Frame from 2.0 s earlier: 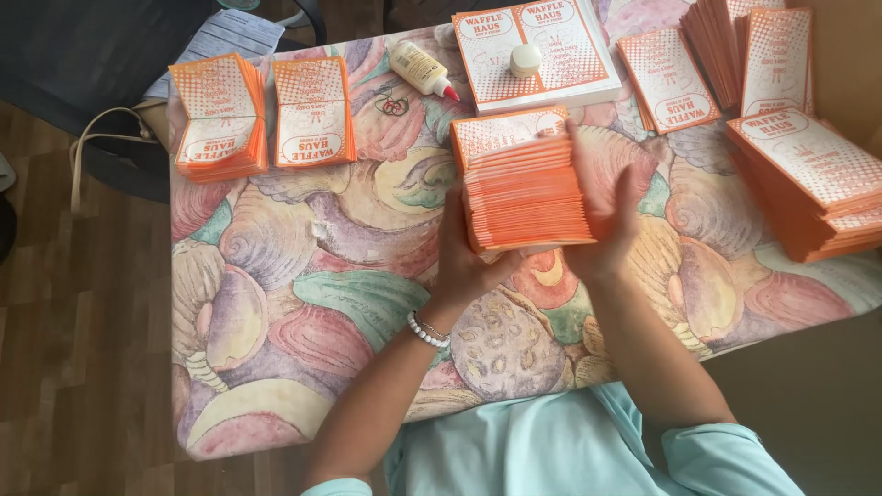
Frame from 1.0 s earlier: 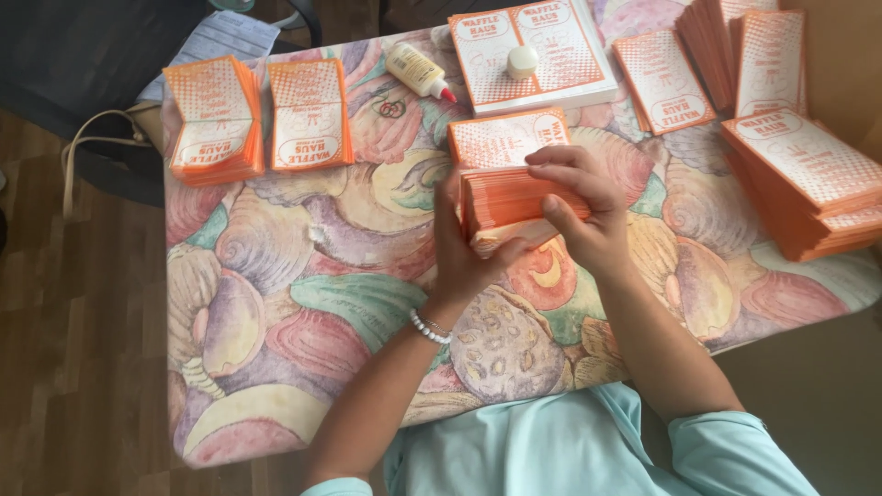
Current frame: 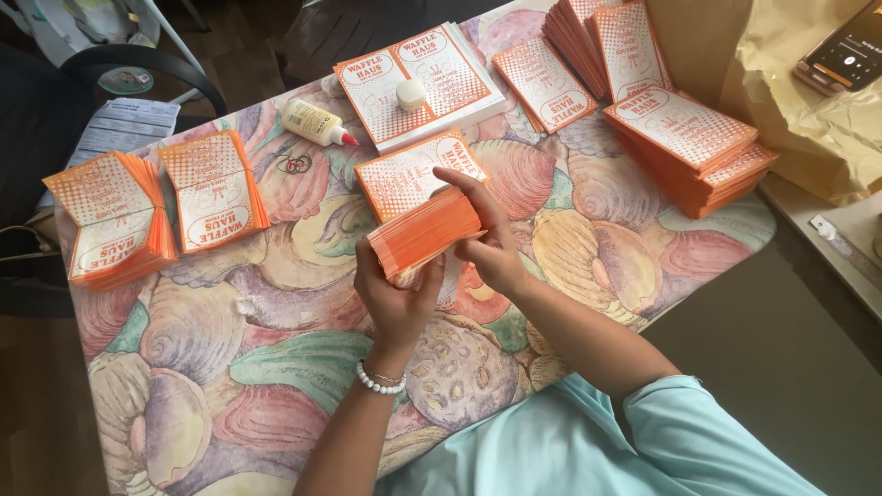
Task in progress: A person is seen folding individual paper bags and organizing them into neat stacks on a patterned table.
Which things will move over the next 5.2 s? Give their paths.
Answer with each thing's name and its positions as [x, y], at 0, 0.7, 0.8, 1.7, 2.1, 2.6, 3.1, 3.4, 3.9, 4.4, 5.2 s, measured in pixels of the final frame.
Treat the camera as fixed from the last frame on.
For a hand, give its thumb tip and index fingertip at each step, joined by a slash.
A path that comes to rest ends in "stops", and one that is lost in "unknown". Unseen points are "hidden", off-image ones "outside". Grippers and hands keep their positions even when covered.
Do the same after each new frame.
stack of orange and white paper bags: [425, 237] [423, 236] [425, 235] [421, 239] [415, 249] [418, 268] [432, 259] [429, 260] [435, 273] [449, 263] [436, 273]
left hand: [437, 254]/[398, 236] [429, 257]/[394, 231] [432, 255]/[398, 225] [420, 249]/[391, 251] [407, 272]/[331, 220] [380, 274]/[374, 268] [394, 291]/[385, 266] [399, 296]/[382, 264] [402, 295]/[370, 268] [425, 325]/[407, 221] [423, 327]/[402, 232]
right hand: [457, 246]/[441, 167] [454, 263]/[435, 170] [465, 265]/[441, 163] [449, 232]/[429, 207] [433, 240]/[406, 202] [430, 259]/[413, 225] [463, 265]/[456, 175] [465, 278]/[450, 197] [462, 251]/[453, 230] [463, 250]/[461, 213] [473, 307]/[402, 219]

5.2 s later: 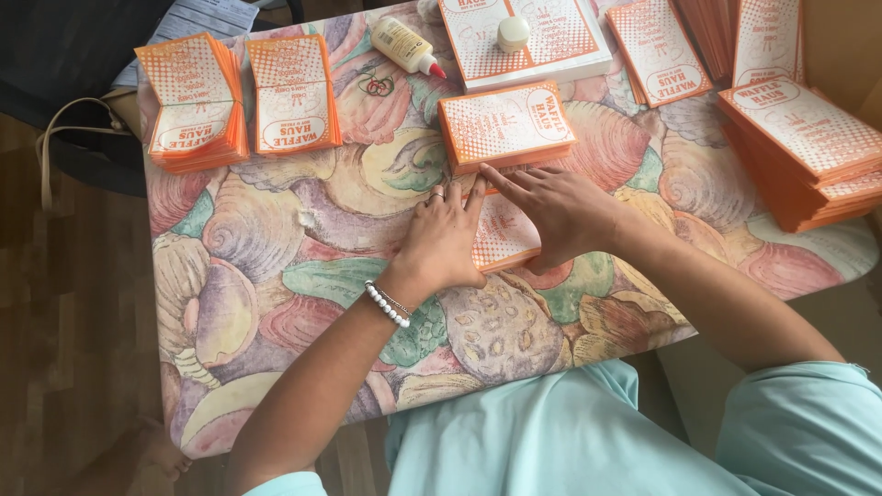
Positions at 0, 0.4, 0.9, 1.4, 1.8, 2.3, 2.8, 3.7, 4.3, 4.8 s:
left hand: [481, 279]/[481, 179] [481, 282]/[481, 174] [491, 291]/[483, 179] [483, 245]/[474, 198] [479, 252]/[471, 197] [478, 254]/[469, 198] [480, 251]/[467, 234] [474, 282]/[471, 218] [475, 281]/[487, 184] [475, 277]/[486, 182]
right hand: [537, 271]/[487, 164] [513, 221]/[505, 173] [497, 241]/[485, 217] [495, 241]/[483, 218] [514, 231]/[516, 207] [477, 243]/[480, 196] [505, 273]/[513, 185] [552, 275]/[511, 177] [574, 262]/[562, 162] [540, 225]/[547, 152]

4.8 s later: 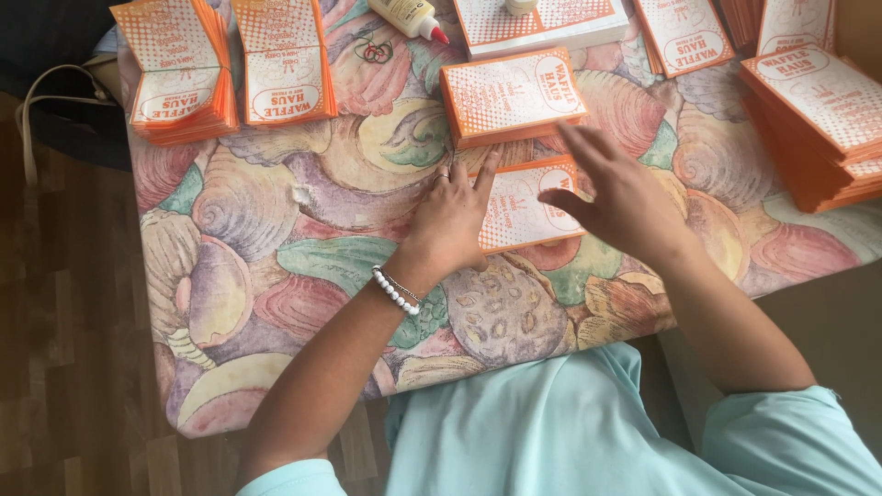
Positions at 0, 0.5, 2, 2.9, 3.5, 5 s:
stack of orange and white paper bags: [518, 205] [509, 206] [508, 206] [516, 214] [579, 155] [507, 96]
left hand: [476, 257]/[489, 158] [490, 273]/[475, 199] [485, 232]/[475, 182] [485, 235]/[464, 173] [430, 133]/[385, 109] [492, 105]/[466, 86]
right hand: [546, 203]/[554, 124] [496, 222]/[485, 183] [496, 222]/[486, 180] [489, 197]/[483, 170] [568, 133]/[560, 128] [501, 94]/[486, 30]

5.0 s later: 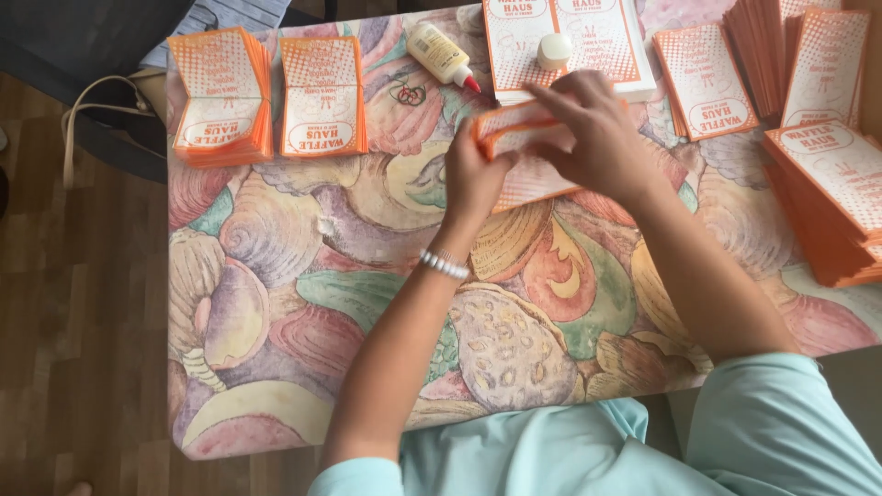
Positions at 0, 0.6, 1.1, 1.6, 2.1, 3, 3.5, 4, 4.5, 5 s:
stack of orange and white paper bags: [537, 149] [527, 166] [511, 160] [511, 174] [515, 147] [518, 147] [506, 159] [515, 159] stops
left hand: [522, 155]/[498, 135] [486, 199]/[465, 137] [490, 191]/[454, 146] [472, 191]/[461, 163] [503, 184]/[472, 112] [502, 186]/[465, 182] [503, 197]/[447, 107] [475, 136]/[487, 112] [468, 137]/[488, 121] [515, 162]/[495, 107]
right hand: [531, 145]/[523, 87] [602, 171]/[602, 94] [450, 230]/[443, 152] [494, 186]/[466, 137] [531, 164]/[529, 125] [592, 189]/[627, 64] [485, 185]/[481, 106] [500, 186]/[497, 91] [558, 171]/[535, 123] [542, 150]/[539, 127]

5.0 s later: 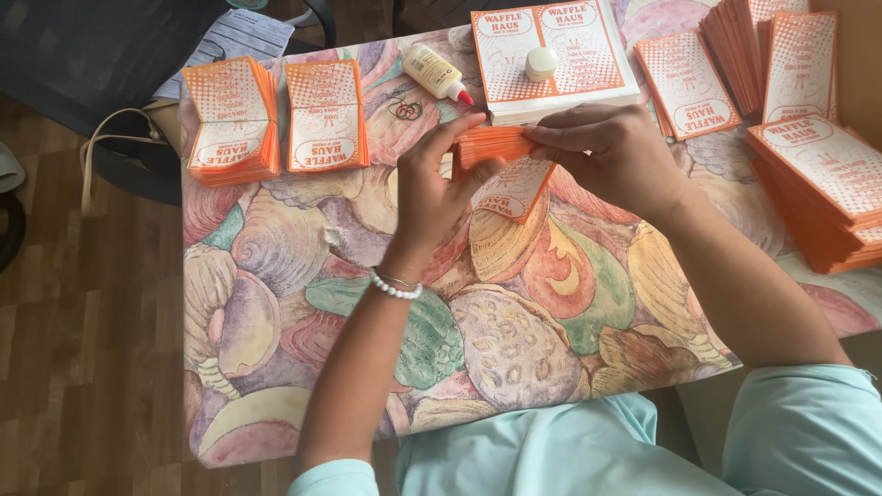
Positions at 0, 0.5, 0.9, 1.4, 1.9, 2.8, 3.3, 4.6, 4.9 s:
stack of orange and white paper bags: [507, 165] [505, 171] [503, 171] [504, 173] [501, 183] [497, 184] [497, 198] [495, 198] [492, 189]
left hand: [504, 163]/[484, 115] [484, 153]/[490, 129] [480, 150]/[491, 133] [488, 155]/[490, 136] [483, 162]/[481, 148] [472, 192]/[454, 140] [461, 190]/[449, 167] [460, 217]/[453, 212] [454, 217]/[447, 208]
right hand: [529, 153]/[526, 132] [534, 136]/[526, 110] [524, 138]/[515, 121] [505, 185]/[497, 109] [497, 155]/[494, 147] [531, 147]/[524, 131] [532, 146]/[523, 134] [531, 162]/[525, 140] [525, 210]/[514, 130]

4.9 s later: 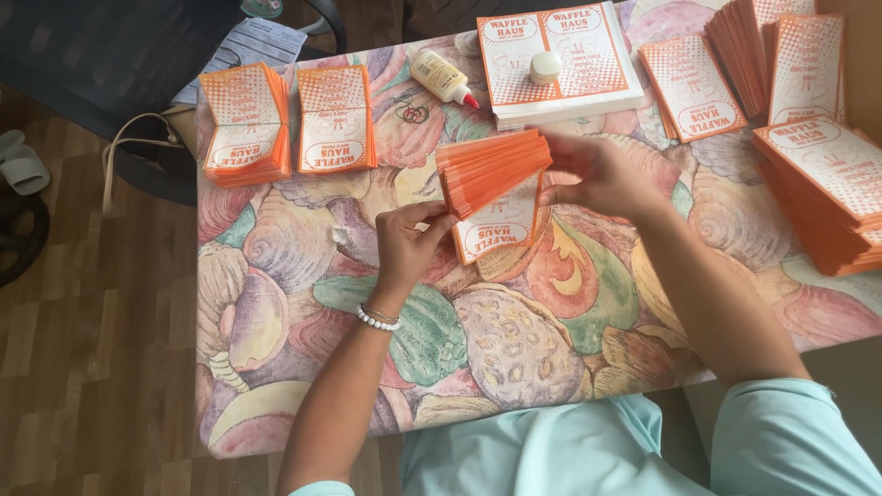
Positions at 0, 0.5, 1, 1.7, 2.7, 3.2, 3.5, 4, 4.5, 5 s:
stack of orange and white paper bags: [495, 190] [496, 188] [485, 184] [501, 198] [520, 203] [503, 204] stops
left hand: [458, 217]/[451, 209] [456, 213]/[451, 206] [458, 211]/[453, 209] [470, 251]/[384, 145] [471, 242]/[465, 196] [477, 230]/[464, 206] [474, 231]/[469, 202] [468, 226]/[462, 218] [464, 210]/[459, 196] [444, 216]/[419, 158]
right hand: [527, 211]/[516, 132] [517, 205]/[518, 188] [528, 211]/[525, 192] [544, 191]/[529, 188] [612, 198]/[581, 137] [495, 225]/[498, 148] [491, 210]/[487, 175] [498, 202]/[502, 196] [499, 202]/[504, 200] [535, 173]/[527, 164]

